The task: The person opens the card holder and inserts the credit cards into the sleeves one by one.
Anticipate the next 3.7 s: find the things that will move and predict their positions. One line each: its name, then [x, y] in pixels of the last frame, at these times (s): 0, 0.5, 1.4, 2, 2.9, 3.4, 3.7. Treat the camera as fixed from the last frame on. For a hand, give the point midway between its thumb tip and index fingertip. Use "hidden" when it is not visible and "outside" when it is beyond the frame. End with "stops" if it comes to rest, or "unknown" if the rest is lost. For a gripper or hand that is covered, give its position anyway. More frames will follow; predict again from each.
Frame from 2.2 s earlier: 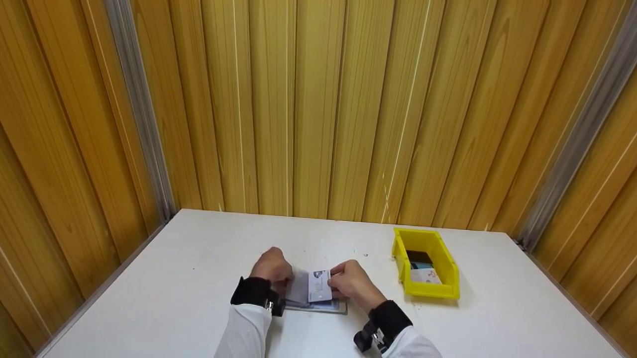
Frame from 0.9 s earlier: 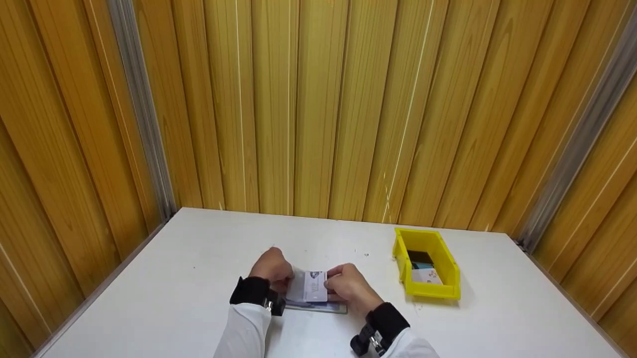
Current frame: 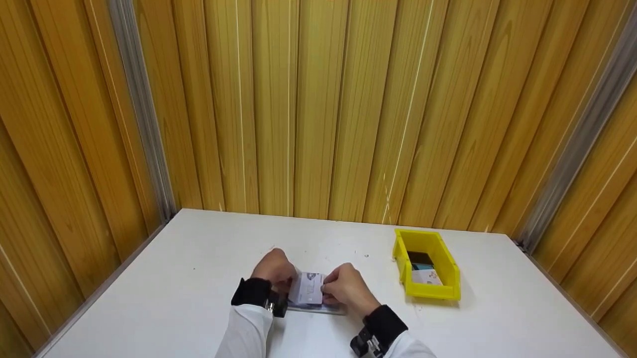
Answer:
right hand: [327, 291] [326, 294] [321, 283] [317, 281] [326, 284] [329, 282] [342, 256]

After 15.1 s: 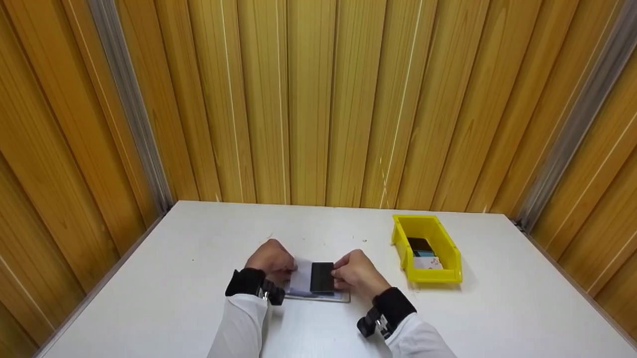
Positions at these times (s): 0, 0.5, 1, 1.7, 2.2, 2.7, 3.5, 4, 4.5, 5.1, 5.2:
black card: [322, 277] [326, 277] [326, 277] [327, 277] [326, 277] [325, 278] [315, 275] [308, 276] [303, 274] stops
left hand: [296, 273] [297, 273] [298, 273] [298, 272] [298, 271] [298, 271] [299, 271] [299, 272] [299, 271] [292, 256] unknown
right hand: [338, 276] [341, 275] [341, 274] [342, 275] [339, 276] [339, 275] [330, 273] [324, 278] [320, 278] [329, 259] unknown

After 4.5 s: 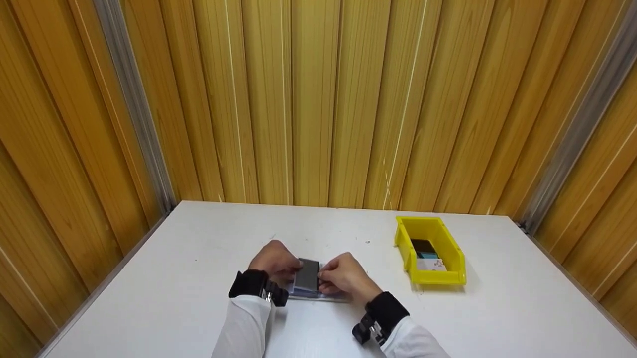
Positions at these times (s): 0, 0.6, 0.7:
left hand: [302, 272] [295, 256] unknown
right hand: [324, 280] [332, 260] unknown

